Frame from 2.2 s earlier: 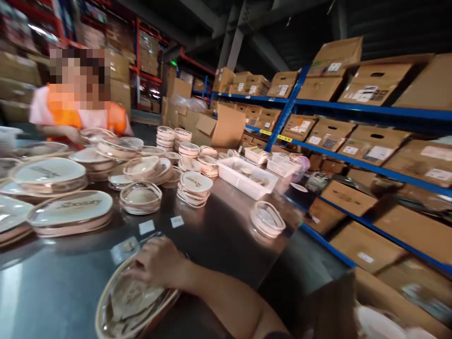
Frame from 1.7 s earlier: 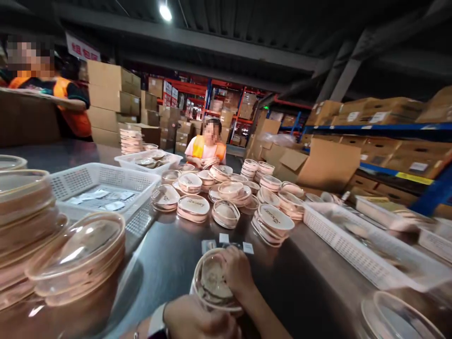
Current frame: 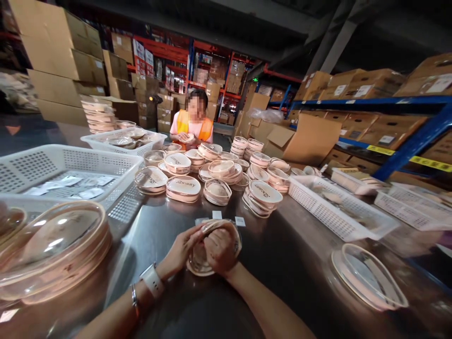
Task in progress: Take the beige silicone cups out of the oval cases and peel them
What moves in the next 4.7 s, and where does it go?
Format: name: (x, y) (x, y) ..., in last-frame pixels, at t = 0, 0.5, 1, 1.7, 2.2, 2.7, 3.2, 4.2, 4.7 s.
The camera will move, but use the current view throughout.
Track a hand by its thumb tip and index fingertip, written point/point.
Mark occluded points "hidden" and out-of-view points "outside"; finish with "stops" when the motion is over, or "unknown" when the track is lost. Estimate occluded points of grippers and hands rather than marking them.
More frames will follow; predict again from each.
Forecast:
clear oval case with pink rim: (213, 247) (207, 242) (206, 226) (204, 216) (199, 231) (203, 247) (156, 207) (191, 242) (191, 249)
beige silicone cup with black label: hidden (209, 240) (208, 227) (208, 210) (201, 226) (209, 231) (242, 200) hidden hidden
plain beige silicone cup: hidden hidden hidden hidden hidden hidden (157, 204) (194, 234) (196, 234)
left hand: (204, 231)/(211, 223) (196, 225)/(200, 221) (195, 239)/(196, 215) (183, 216)/(183, 205) (186, 216)/(187, 205) (195, 224)/(196, 223) (146, 198)/(145, 195) (190, 220)/(184, 208) (190, 219)/(194, 211)
right hand: (206, 241)/(202, 246) (227, 220)/(225, 216) (234, 222)/(229, 219) (220, 222)/(224, 214) (224, 221)/(222, 221) (226, 215)/(226, 221) (256, 206)/(250, 210) (206, 251)/(205, 229) (217, 253)/(208, 256)

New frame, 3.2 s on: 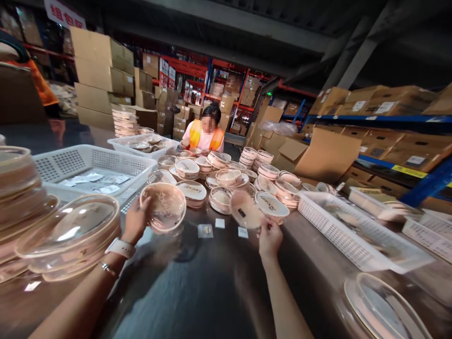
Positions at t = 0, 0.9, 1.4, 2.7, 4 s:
clear oval case with pink rim: (163, 207) (192, 246) (190, 251) (189, 259) (211, 228)
beige silicone cup with black label: (245, 210) hidden hidden hidden (243, 230)
plain beige silicone cup: (164, 204) (195, 238) (196, 237) (213, 237) (200, 224)
left hand: (155, 198)/(155, 195) (192, 223)/(188, 211) (192, 221)/(197, 215) (193, 226)/(197, 224) (206, 236)/(207, 236)
right hand: (258, 216)/(252, 220) (205, 257)/(206, 234) (215, 258)/(206, 260) unknown

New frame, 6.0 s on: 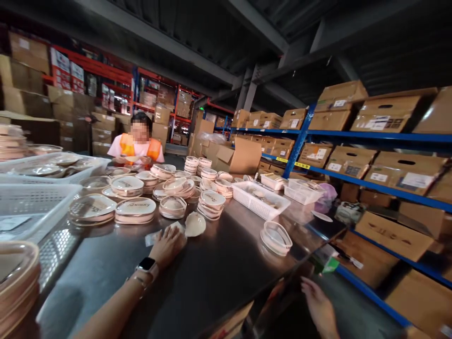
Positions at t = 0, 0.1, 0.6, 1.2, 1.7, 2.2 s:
beige silicone cup with black label: (195, 224) (195, 224) (192, 227) (171, 238) (177, 238) (185, 223)
plain beige silicone cup: (174, 231) (175, 234) (172, 247) (160, 272) (155, 263) (123, 255)
left hand: (176, 247)/(182, 236) (176, 246)/(181, 237) (159, 256)/(164, 258) (166, 248)/(169, 243) (163, 230)/(163, 240) (144, 234)/(152, 240)
right hand: (285, 265)/(282, 268) (260, 252)/(257, 253) (189, 213)/(190, 214) (174, 238)/(172, 244) (184, 251)/(171, 243) (188, 222)/(189, 216)

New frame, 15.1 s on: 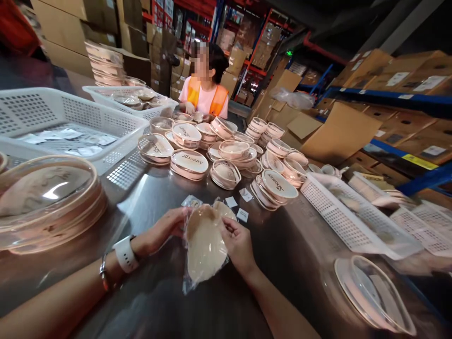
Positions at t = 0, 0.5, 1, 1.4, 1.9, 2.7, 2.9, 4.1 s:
beige silicone cup with black label: (225, 214) (225, 214) (220, 225) (222, 229) (201, 226) (196, 221) (201, 222) (204, 227)
plain beige silicone cup: (206, 244) (189, 206) (186, 205) (177, 204) stops
left hand: (191, 212)/(201, 217) (188, 208)/(184, 213) (184, 206)/(177, 192) (190, 222)/(190, 203) (199, 227)/(188, 238) (196, 220)/(187, 230) (198, 224)/(190, 234) (198, 227)/(184, 238)
right hand: (216, 224)/(214, 218) (201, 291)/(198, 278) (231, 216)/(231, 212) (239, 219)/(238, 213) (201, 261)/(199, 249) (218, 263)/(217, 280) (199, 263)/(197, 258) (211, 255)/(208, 253)

